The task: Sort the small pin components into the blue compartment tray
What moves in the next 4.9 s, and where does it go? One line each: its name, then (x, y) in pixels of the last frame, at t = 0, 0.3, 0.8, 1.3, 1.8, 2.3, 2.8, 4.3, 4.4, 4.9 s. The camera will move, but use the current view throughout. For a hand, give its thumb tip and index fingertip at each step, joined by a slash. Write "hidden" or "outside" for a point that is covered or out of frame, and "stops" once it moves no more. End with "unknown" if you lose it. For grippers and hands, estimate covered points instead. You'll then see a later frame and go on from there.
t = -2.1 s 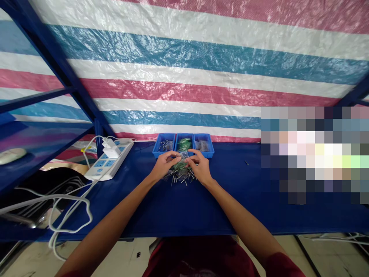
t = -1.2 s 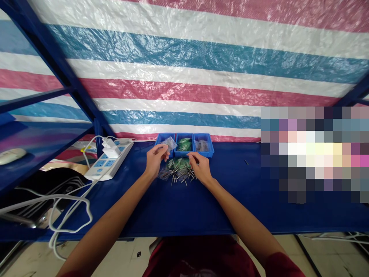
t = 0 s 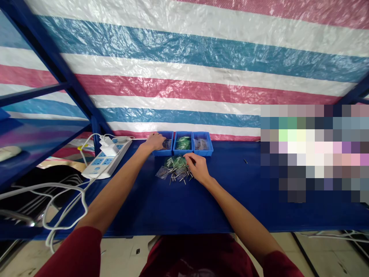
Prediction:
small clear plastic bag: (167, 143) (166, 143) (165, 142) (165, 142) (164, 142) (185, 130) (200, 143) hidden hidden hidden
left hand: (166, 150)/(165, 141) (166, 148)/(166, 141) (162, 142)/(162, 141) (159, 145)/(160, 144) (156, 142)/(161, 143) (187, 126)/(185, 124) (191, 136)/(192, 136) (177, 156)/(180, 153) (178, 157)/(180, 150) (178, 156)/(178, 158)
right hand: (187, 157)/(182, 158) (187, 157)/(182, 158) (186, 157)/(182, 159) (186, 158)/(181, 160) (186, 158)/(181, 160) (186, 158)/(181, 160) (187, 158)/(182, 159) (193, 156)/(190, 156) (192, 155)/(189, 154) (185, 156)/(184, 155)

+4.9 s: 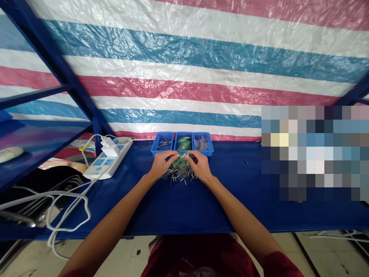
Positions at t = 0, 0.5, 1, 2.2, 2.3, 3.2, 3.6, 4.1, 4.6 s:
left hand: (179, 156)/(179, 158) (182, 159)/(181, 160) (181, 157)/(179, 159) (178, 154)/(175, 143) (179, 155)/(176, 144) (179, 155)/(177, 162) (179, 156)/(174, 167) (179, 156)/(175, 161) (175, 154)/(178, 150)
right hand: (186, 156)/(185, 156) (185, 159)/(186, 164) (182, 161)/(184, 163) (189, 157)/(183, 152) (188, 159)/(182, 151) (187, 157)/(184, 153) (190, 158)/(183, 156) (190, 156)/(184, 153) (188, 157)/(184, 157)

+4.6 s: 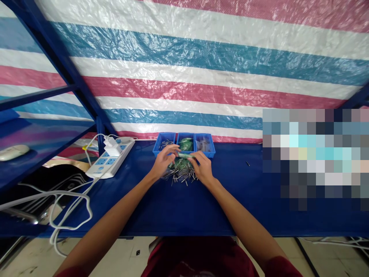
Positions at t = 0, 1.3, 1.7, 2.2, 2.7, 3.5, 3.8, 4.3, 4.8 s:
clear bag of green parts: (183, 156) (184, 156) (185, 158) (185, 155) (183, 146) stops
left hand: (177, 155)/(180, 151) (181, 155)/(178, 159) (182, 158)/(181, 154) (183, 159)/(182, 148) (181, 150)/(178, 154) (182, 158)/(180, 158) (182, 181)/(175, 172) (183, 166)/(176, 170) (183, 161)/(182, 159)
right hand: (190, 158)/(186, 158) (193, 158)/(187, 152) (190, 157)/(187, 158) (194, 157)/(186, 152) (198, 151)/(194, 149) (193, 164)/(194, 164) (192, 170)/(195, 168) (192, 165)/(192, 168) (190, 155)/(190, 157)

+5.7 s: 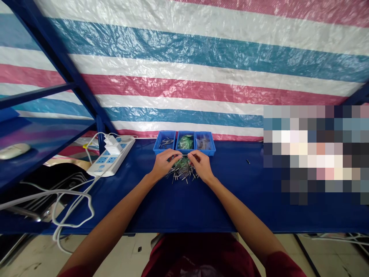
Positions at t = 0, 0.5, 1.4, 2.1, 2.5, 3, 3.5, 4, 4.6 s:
right hand: (189, 155)/(188, 158) (189, 155)/(188, 158) (187, 157)/(186, 158) (190, 154)/(188, 156) (195, 151)/(192, 152) (195, 152)/(191, 153) (195, 152)/(191, 153) (193, 153)/(190, 153) (187, 157)/(186, 159)

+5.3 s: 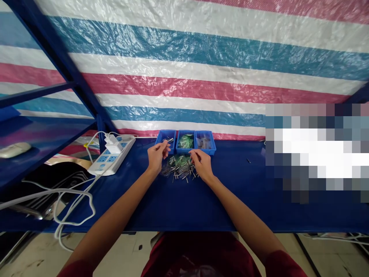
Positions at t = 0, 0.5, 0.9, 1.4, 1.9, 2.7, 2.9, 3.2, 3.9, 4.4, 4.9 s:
left hand: (168, 140)/(170, 146) (182, 157)/(180, 157) (184, 168)/(180, 168) (181, 167)/(181, 167) (181, 162)/(182, 163) (181, 154)/(181, 153) (181, 154)/(181, 153) (180, 154)/(181, 153) (180, 151)/(179, 153) stops
right hand: (192, 152)/(188, 155) (191, 159)/(191, 160) (191, 160)/(191, 162) (192, 158)/(191, 161) (188, 157)/(186, 160) (190, 154)/(188, 154) (189, 154)/(187, 156) (189, 155)/(187, 157) (188, 155)/(187, 155) (188, 155)/(186, 157) (188, 156)/(185, 159)

